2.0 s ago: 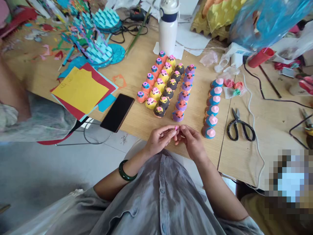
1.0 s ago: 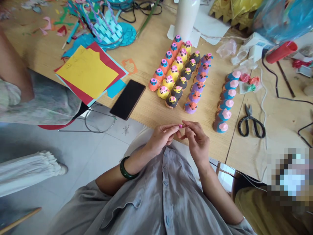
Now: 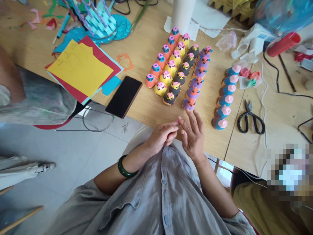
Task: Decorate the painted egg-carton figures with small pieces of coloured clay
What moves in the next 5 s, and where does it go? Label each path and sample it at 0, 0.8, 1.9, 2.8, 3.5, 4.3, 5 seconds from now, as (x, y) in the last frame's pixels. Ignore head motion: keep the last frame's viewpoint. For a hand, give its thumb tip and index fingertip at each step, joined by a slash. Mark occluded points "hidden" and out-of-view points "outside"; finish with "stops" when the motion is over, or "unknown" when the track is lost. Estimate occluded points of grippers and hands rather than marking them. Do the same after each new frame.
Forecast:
purple egg-carton strip: (198, 80) (198, 80) (198, 94) stops
small pink clay piece: hidden (183, 103) (202, 122) (192, 123) (188, 123) (176, 122) (172, 125)
left hand: (180, 127)/(183, 129) (187, 104)/(188, 103) (201, 123)/(200, 121) (193, 122)/(194, 124) (188, 119)/(188, 125) (175, 116)/(175, 122) (171, 120)/(170, 128)
right hand: (180, 131)/(177, 117) (194, 109)/(196, 99) (203, 126)/(202, 124) (196, 123)/(189, 129) (190, 125)/(184, 125) (212, 126)/(203, 128) (249, 140)/(236, 140)

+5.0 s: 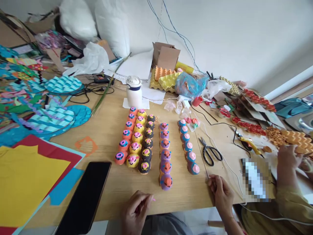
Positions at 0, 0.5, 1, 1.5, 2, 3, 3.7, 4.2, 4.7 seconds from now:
small pink clay piece: (154, 200) (156, 203) (149, 196) (149, 193) (150, 193) (172, 145) (176, 146) stops
left hand: (152, 195)/(153, 202) (154, 197)/(154, 206) (148, 194)/(149, 195) (148, 192)/(148, 191) (151, 191)/(150, 192) (173, 145)/(172, 149) (176, 143)/(175, 148) (175, 145)/(173, 152) (175, 144)/(176, 149)
right hand: (216, 175)/(209, 176) (218, 174)/(210, 176) (215, 177)/(206, 178) (217, 181)/(208, 181) (215, 180)/(206, 179) (175, 152)/(174, 144) (175, 151)/(177, 141) (174, 152)/(173, 148) (174, 152)/(175, 145)

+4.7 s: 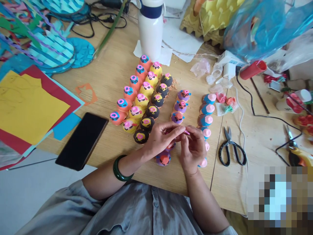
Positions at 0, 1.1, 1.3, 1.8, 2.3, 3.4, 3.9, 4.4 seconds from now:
left hand: (186, 128)/(185, 134) (185, 130)/(187, 134) (184, 132)/(186, 136) (184, 130)/(183, 139) (183, 132)/(185, 137) (184, 130)/(180, 141) stops
right hand: (182, 136)/(186, 129) (189, 133)/(186, 130) (189, 132)/(185, 129) (188, 133)/(184, 130) stops

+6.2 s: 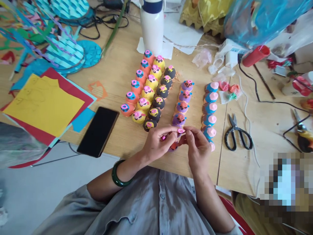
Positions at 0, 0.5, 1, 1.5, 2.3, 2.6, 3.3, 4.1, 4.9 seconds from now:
small pink clay piece: (181, 131) (179, 136) (180, 136) (179, 135) (186, 105) stops
magenta clay lump: (163, 138) (159, 139) (155, 140) (154, 141) (152, 143) (152, 143) (151, 142) hidden (174, 149)
left hand: (178, 132)/(184, 134) (172, 139)/(183, 135) (173, 133)/(177, 135) (180, 134)/(178, 135) (165, 137)/(170, 138) (166, 137)/(171, 138) (164, 137)/(170, 136) (171, 145)/(177, 132) (173, 149)/(176, 147)
right hand: (187, 130)/(183, 130) (182, 136)/(178, 139) (182, 136)/(180, 141) (179, 136)/(179, 139) (185, 104)/(186, 109) (184, 103)/(188, 109) (196, 111)/(192, 100) (171, 149)/(168, 146) (175, 151)/(176, 145)

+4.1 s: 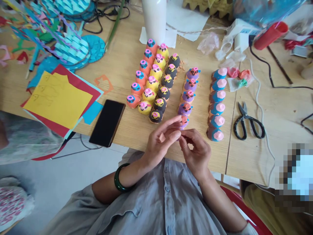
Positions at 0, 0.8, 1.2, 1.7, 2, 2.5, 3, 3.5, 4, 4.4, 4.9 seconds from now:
magenta clay lump: hidden (181, 136) (182, 136) (182, 138) (182, 138) (181, 139) (174, 134) (176, 136) stops
small pink clay piece: hidden hidden hidden hidden hidden hidden (191, 132) (187, 135) (186, 135) stops
left hand: (179, 131)/(184, 118) (181, 136)/(183, 135) (183, 136)/(182, 134) (184, 136)/(182, 139) (182, 136)/(181, 138) (182, 138)/(181, 140) (175, 132)/(176, 132) (186, 137)/(188, 134) (187, 137)/(187, 137) (187, 137)/(189, 133) (188, 140)/(189, 133)
right hand: (179, 136)/(175, 133) (182, 138)/(183, 132) (183, 140)/(183, 134) (182, 142)/(180, 137) (181, 141)/(180, 135) (181, 142)/(179, 137) (192, 133)/(190, 130) (188, 134)/(183, 141) (189, 134)/(184, 143) (188, 134)/(184, 144) (188, 134)/(185, 141)

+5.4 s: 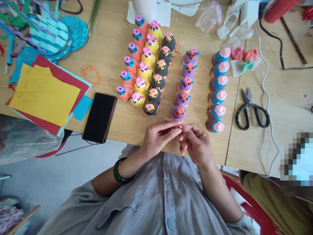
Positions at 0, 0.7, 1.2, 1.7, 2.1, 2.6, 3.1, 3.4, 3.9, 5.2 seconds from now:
left hand: (182, 130)/(185, 123) (178, 124)/(183, 118) (181, 129)/(182, 117) (182, 130)/(181, 129) (181, 129)/(179, 128) (180, 127)/(180, 127) (179, 126)/(176, 128) (179, 125)/(178, 127) (181, 127)/(179, 128) (180, 128)/(184, 125)

